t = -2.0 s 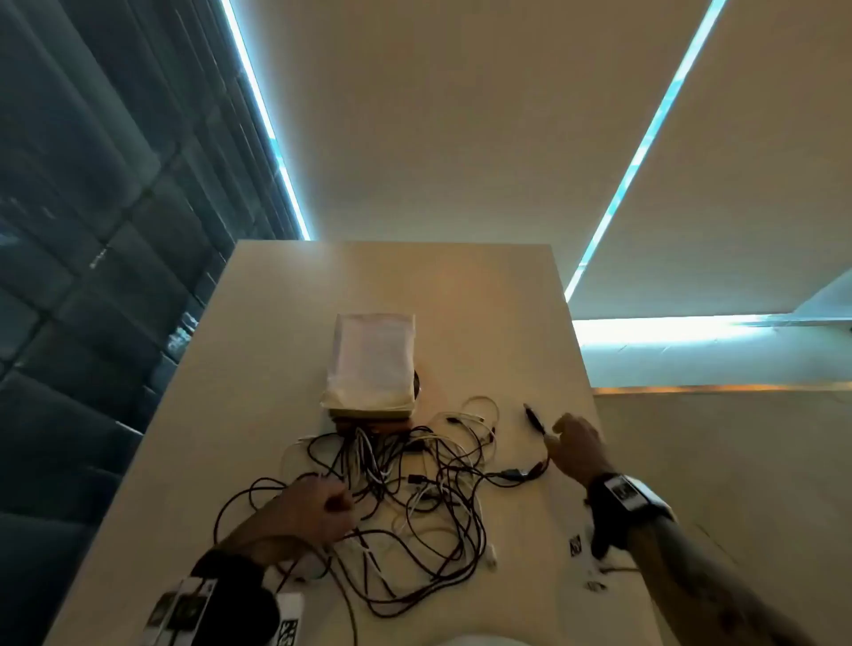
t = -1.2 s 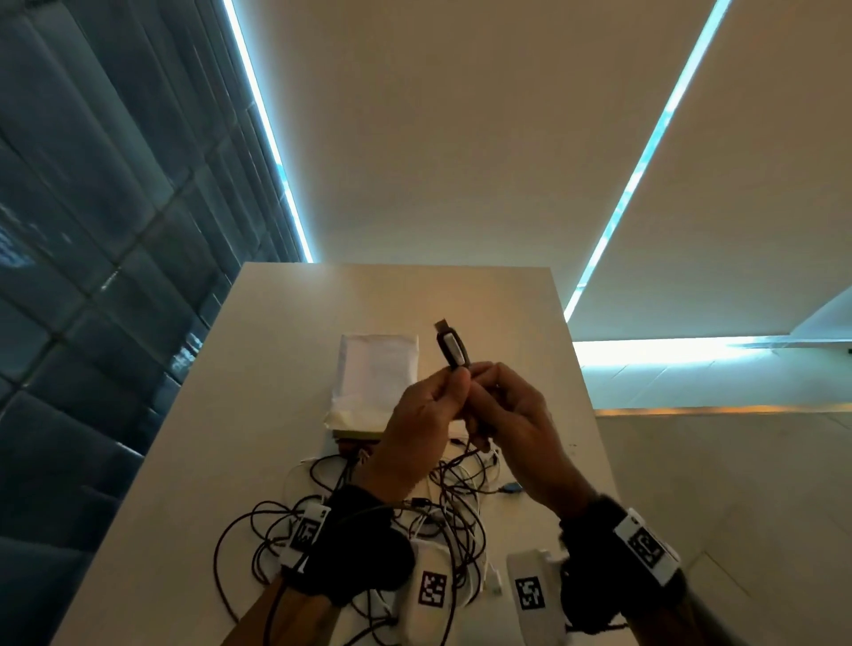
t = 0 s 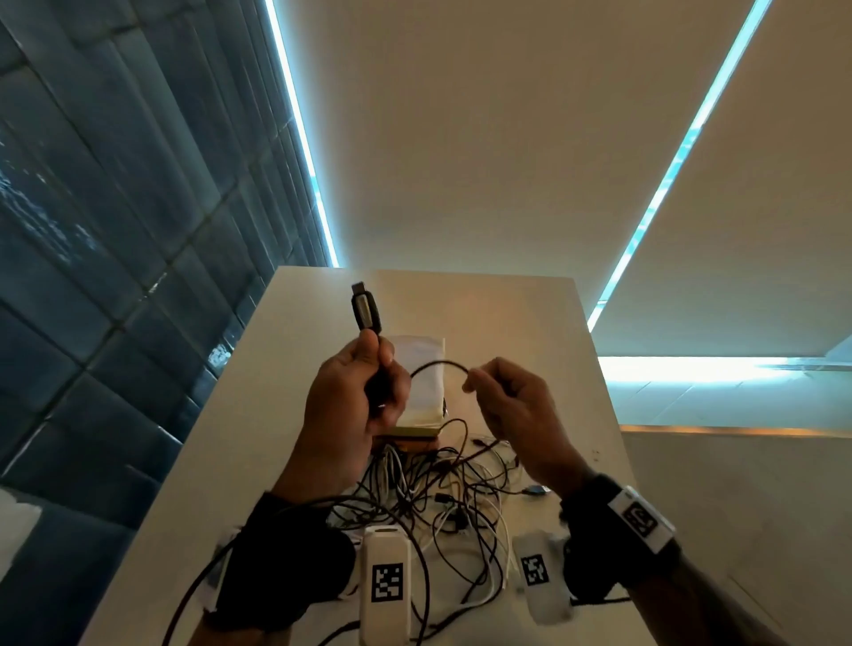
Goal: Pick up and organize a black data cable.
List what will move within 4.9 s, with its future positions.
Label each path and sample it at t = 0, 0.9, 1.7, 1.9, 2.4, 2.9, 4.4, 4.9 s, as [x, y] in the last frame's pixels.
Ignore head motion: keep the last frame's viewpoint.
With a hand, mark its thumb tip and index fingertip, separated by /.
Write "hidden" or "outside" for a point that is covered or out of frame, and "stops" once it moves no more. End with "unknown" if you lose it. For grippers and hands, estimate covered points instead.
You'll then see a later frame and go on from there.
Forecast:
black cable with silver-faced plug: [366, 313] [372, 276] [371, 325] [370, 311] [374, 322] [338, 315] [323, 317] [317, 309]
left hand: [371, 333]/[392, 364] [375, 309]/[390, 354] [368, 341]/[386, 379] [362, 333]/[384, 375] [376, 344]/[394, 379] [340, 334]/[357, 370] [326, 340]/[348, 375] [313, 332]/[335, 362]
right hand: [472, 372]/[467, 392] [466, 428]/[461, 444] [437, 374]/[439, 397] [426, 423]/[422, 443] [452, 452]/[449, 468] [462, 433]/[456, 454] [451, 422]/[442, 430] [415, 430]/[406, 449]

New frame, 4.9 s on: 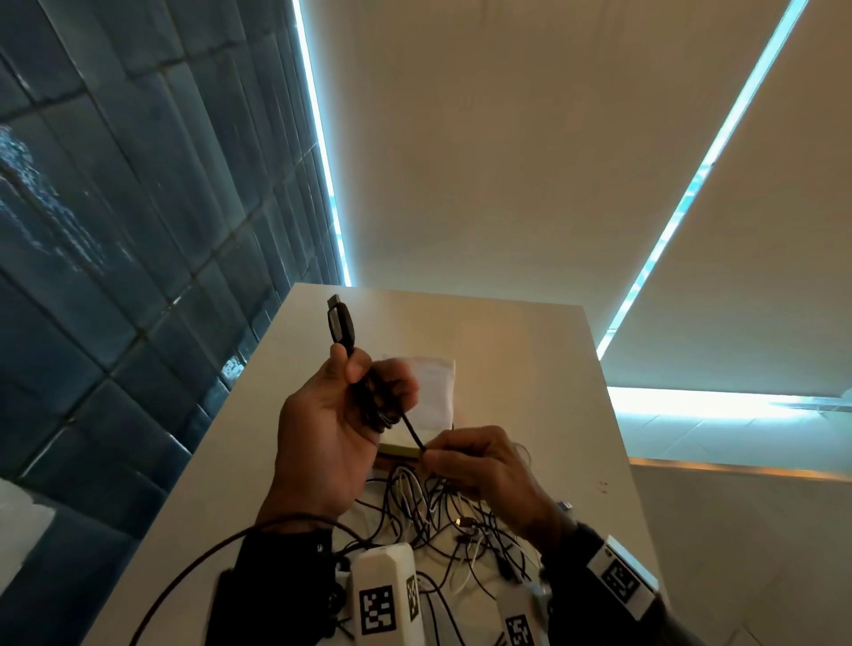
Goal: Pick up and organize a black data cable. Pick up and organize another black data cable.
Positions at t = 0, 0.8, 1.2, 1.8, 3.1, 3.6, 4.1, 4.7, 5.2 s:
black cable with silver-faced plug: [342, 328] [385, 338] [409, 350] [407, 327] [485, 348] [376, 303] [397, 313] [407, 335] [454, 357]
black cable with USB-A plug: [564, 507] [564, 507] [564, 507] [564, 507] [564, 507] [564, 507] [564, 507] [564, 478] [485, 381]
left hand: [338, 350]/[359, 380] [395, 358]/[404, 398] [407, 378]/[415, 413] [412, 352]/[424, 385] [495, 380]/[506, 411] [377, 331]/[396, 357] [392, 343]/[411, 375] [408, 366]/[427, 395] [490, 390]/[488, 380]
right hand: [428, 450]/[420, 469] [539, 504]/[543, 532] [699, 592]/[709, 607] [649, 545]/[632, 541] [543, 495]/[543, 533] unknown

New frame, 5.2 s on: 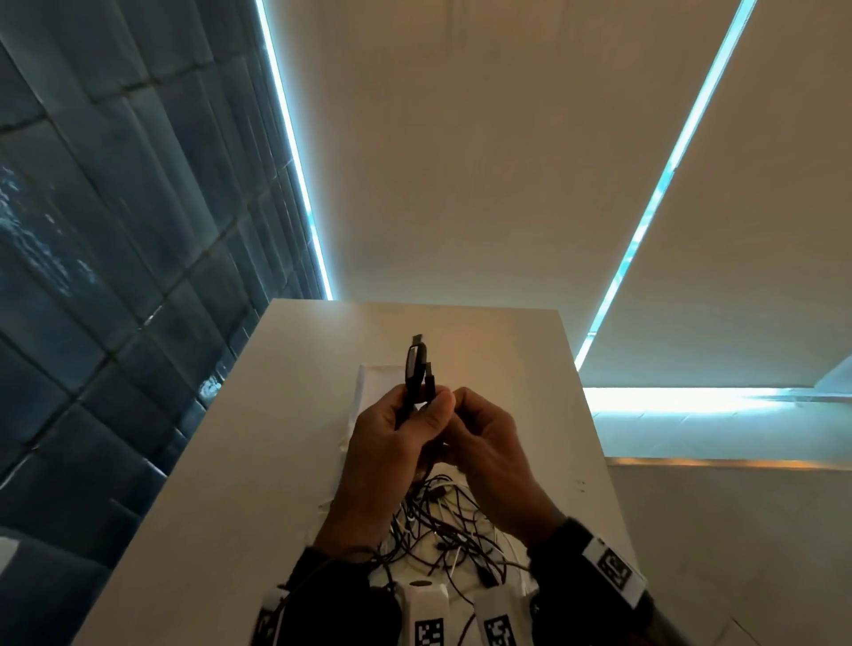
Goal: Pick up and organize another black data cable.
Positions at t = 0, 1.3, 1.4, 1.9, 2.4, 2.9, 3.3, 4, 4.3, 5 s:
black cable with silver-faced plug: [415, 364] [313, 330] [294, 328] [323, 348] [320, 340] [286, 324] [287, 338] [293, 336] [294, 341] [266, 340]
black cable with USB-A plug: [429, 384] [328, 330] [306, 330] [327, 346] [325, 339] [285, 322] [287, 337] [293, 334] [295, 339] [267, 341]
left hand: [449, 394]/[450, 384] [334, 355]/[351, 388] [317, 353]/[337, 384] [339, 366]/[363, 395] [345, 357]/[361, 389] [304, 347]/[316, 379] [306, 358]/[320, 386] [311, 357]/[327, 383] [311, 365]/[325, 392] [286, 365]/[300, 392]
right hand: [440, 404]/[423, 414] [432, 470]/[436, 495] [436, 474]/[440, 500] [437, 413]/[432, 439] [419, 457]/[420, 482] [425, 477]/[424, 503] [430, 432]/[422, 448] [391, 450]/[395, 465] [397, 455]/[401, 473] [421, 433]/[418, 451]

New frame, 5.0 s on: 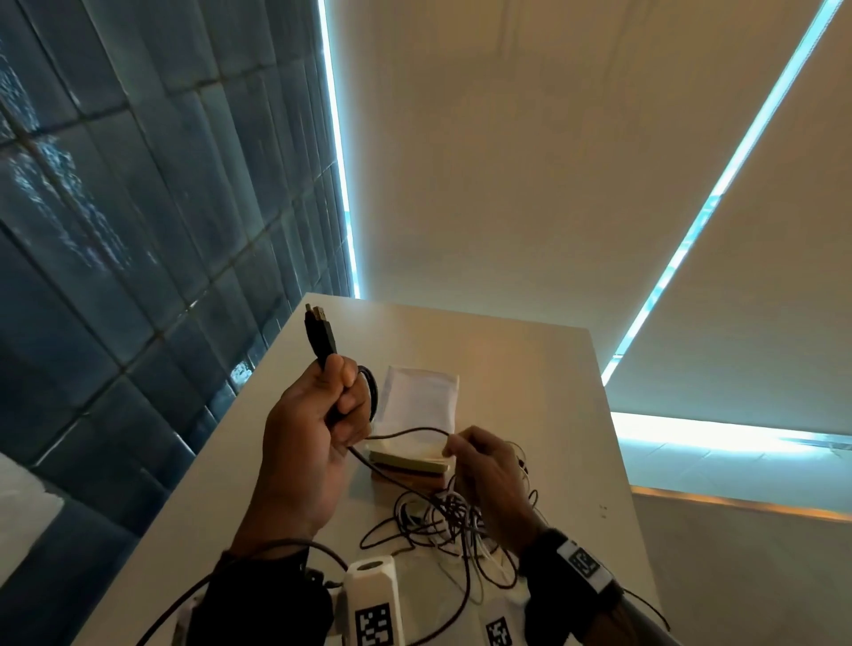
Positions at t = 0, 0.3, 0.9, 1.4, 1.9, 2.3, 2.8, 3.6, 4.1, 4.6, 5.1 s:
black cable with silver-faced plug: [315, 333] [330, 357] [323, 343] [292, 331] [329, 354] [334, 346] [327, 341] [310, 358] [325, 360] [322, 345] [302, 340]
black cable with USB-A plug: [326, 334] [341, 355] [329, 343] [298, 330] [341, 351] [347, 346] [335, 340] [321, 354] [337, 356] [330, 344] [312, 339]
left hand: [338, 359]/[348, 386] [352, 377]/[368, 397] [339, 364]/[353, 393] [310, 357]/[324, 386] [351, 371]/[364, 392] [356, 368]/[376, 390] [344, 357]/[354, 383] [336, 371]/[349, 388] [348, 374]/[367, 389] [340, 361]/[352, 381] [322, 361]/[337, 387]
right hand: [451, 439]/[447, 456] [428, 406]/[422, 423] [422, 461]/[416, 479] [427, 475]/[423, 499] [438, 397]/[427, 416] [404, 430]/[430, 446] [406, 450]/[413, 472] [429, 404]/[420, 418] [407, 426]/[405, 447] [400, 440]/[407, 471] [409, 459]/[412, 482]

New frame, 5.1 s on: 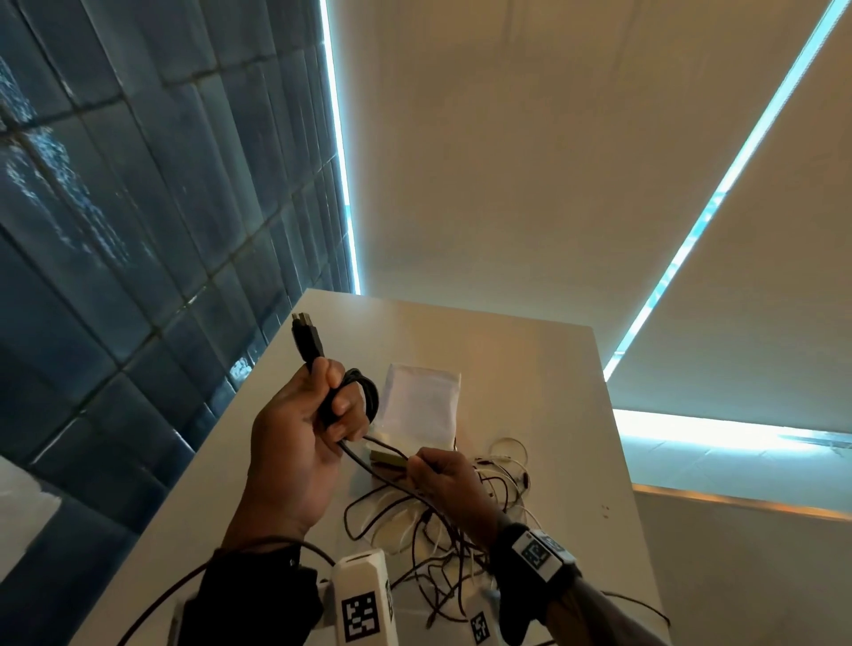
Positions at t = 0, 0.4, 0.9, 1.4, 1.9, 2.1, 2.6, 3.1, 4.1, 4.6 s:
black cable with silver-faced plug: [302, 340] [292, 355] [313, 355] [319, 345] [291, 343] [301, 350] [315, 344] [302, 335] [298, 356] [301, 347]
black cable with USB-A plug: [313, 340] [306, 354] [321, 354] [330, 346] [303, 340] [315, 347] [323, 342] [310, 336] [312, 352] [309, 346]
right hand: [411, 459]/[414, 483] [426, 405]/[421, 428] [370, 441]/[369, 462] [409, 455]/[405, 476] [432, 450]/[428, 472] [429, 407]/[423, 424] [376, 442]/[373, 464] [402, 450]/[402, 470] [394, 388]/[386, 401] [378, 425]/[372, 444]

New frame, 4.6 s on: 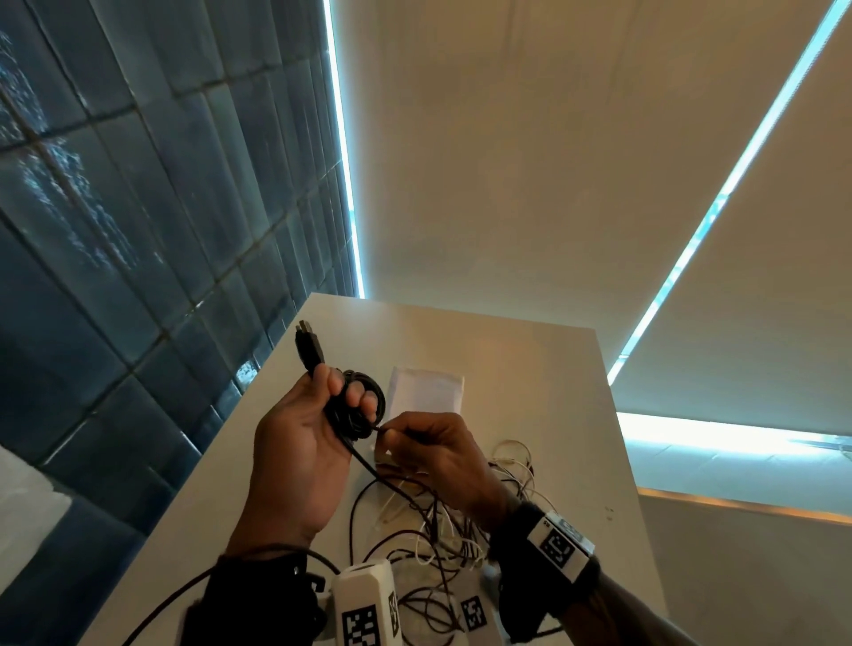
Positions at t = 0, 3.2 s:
left hand: [320, 369]/[337, 390] [338, 367]/[342, 381]
right hand: [382, 425]/[376, 444] [764, 582]/[751, 578]

